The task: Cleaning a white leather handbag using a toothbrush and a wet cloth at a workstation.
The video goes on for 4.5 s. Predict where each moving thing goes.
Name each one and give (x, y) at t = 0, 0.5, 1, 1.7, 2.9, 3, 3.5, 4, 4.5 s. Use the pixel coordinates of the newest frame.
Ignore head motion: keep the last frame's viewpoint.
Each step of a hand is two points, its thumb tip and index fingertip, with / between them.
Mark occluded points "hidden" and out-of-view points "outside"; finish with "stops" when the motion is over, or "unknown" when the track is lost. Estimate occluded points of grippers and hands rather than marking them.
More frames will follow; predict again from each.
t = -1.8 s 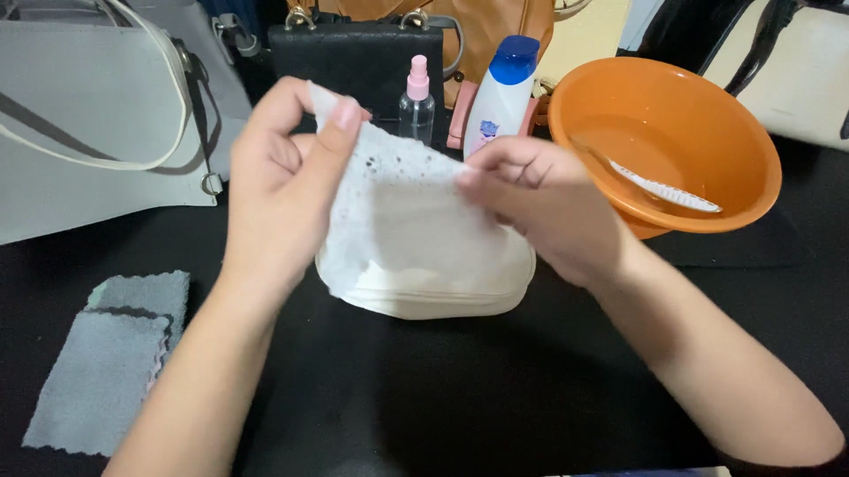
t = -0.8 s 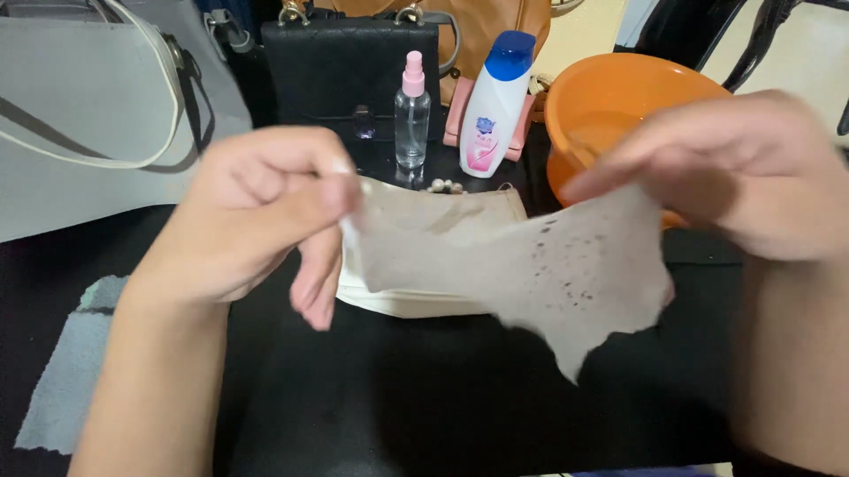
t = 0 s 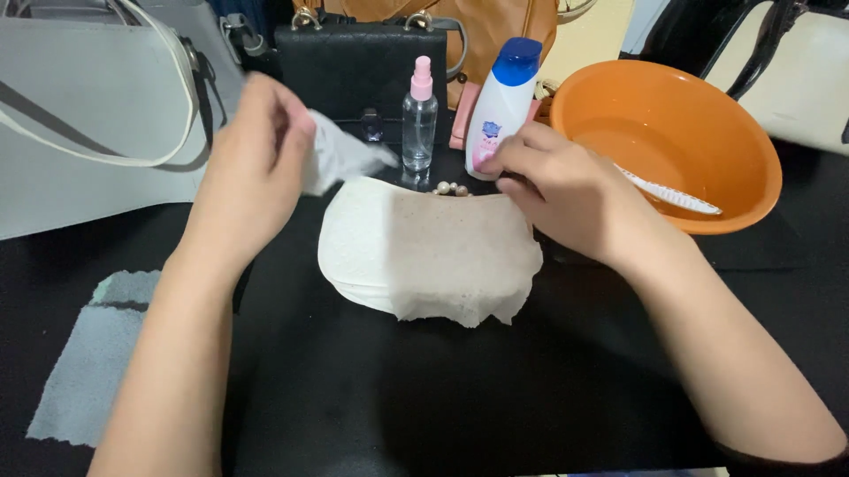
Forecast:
white wet wipe: (338, 152) (417, 203) (450, 158) (457, 139) (393, 245) (386, 237) (439, 253) (375, 230) (414, 174)
left hand: (305, 124)/(302, 132) (410, 161)/(403, 150) (321, 102)/(333, 126) (294, 112)/(299, 106) (441, 222)/(432, 194) (432, 214)/(412, 190) (434, 265)/(468, 189) (344, 104)/(328, 113) (285, 101)/(318, 109)
right hand: (509, 181)/(488, 173) (462, 205)/(452, 208) (536, 112)/(535, 149) (680, 46)/(610, 57) (480, 217)/(439, 201) (476, 231)/(464, 231) (501, 189)/(487, 179) (437, 244)/(444, 253) (531, 107)/(528, 90)

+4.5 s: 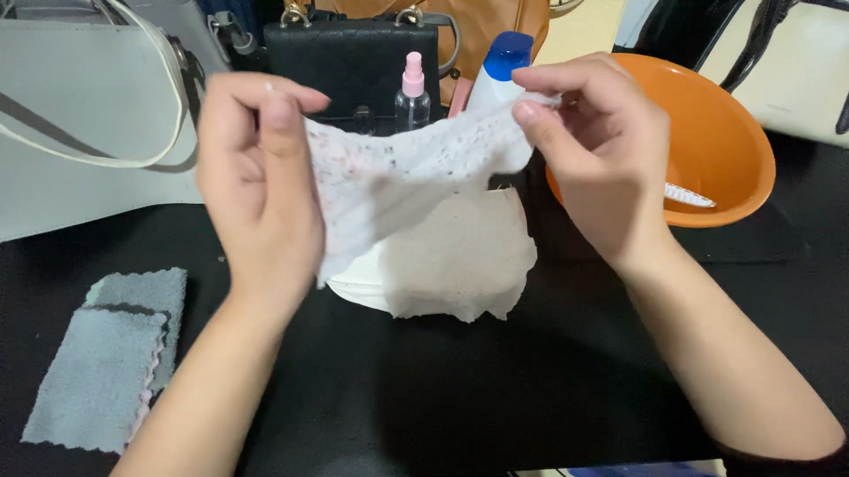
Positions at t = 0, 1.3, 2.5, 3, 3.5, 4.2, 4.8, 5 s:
white wet wipe: (405, 172) (507, 269) (456, 247) (442, 253) (439, 255) (450, 258) (448, 255) (452, 262)
left hand: (268, 100)/(304, 108) (457, 323)/(498, 267) (378, 188)/(386, 170) (369, 211)/(378, 199) (374, 250)/(383, 222) (378, 249)/(403, 251) (407, 232)/(412, 193) (429, 256)/(406, 227)
right hand: (522, 102)/(519, 86) (527, 136)/(523, 99) (531, 195)/(482, 173) (514, 218)/(474, 205) (542, 249)/(522, 275) (530, 222)/(517, 243) (490, 232)/(470, 202) (474, 264)/(478, 226)

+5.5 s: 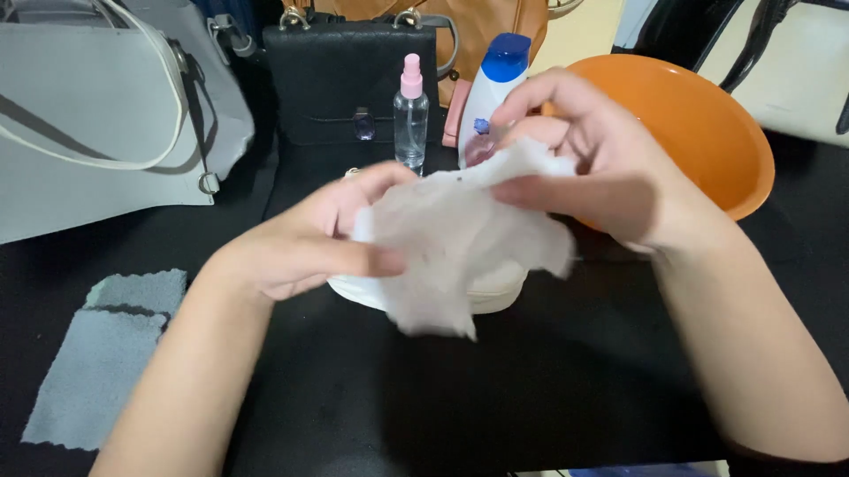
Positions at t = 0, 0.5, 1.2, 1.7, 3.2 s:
white wet wipe: (458, 238) (471, 258) (421, 196) (447, 223) (738, 134)
white wet wipe: (454, 235) (471, 251) (421, 192) (447, 219) (738, 134)
left hand: (402, 259)/(416, 218) (467, 270)/(427, 254) (402, 176)/(428, 151) (365, 208)/(422, 231) (394, 197)/(395, 180)
right hand: (495, 196)/(493, 137) (484, 161)/(477, 116) (453, 181)/(441, 161) (530, 172)/(492, 203) (779, 93)/(746, 112)

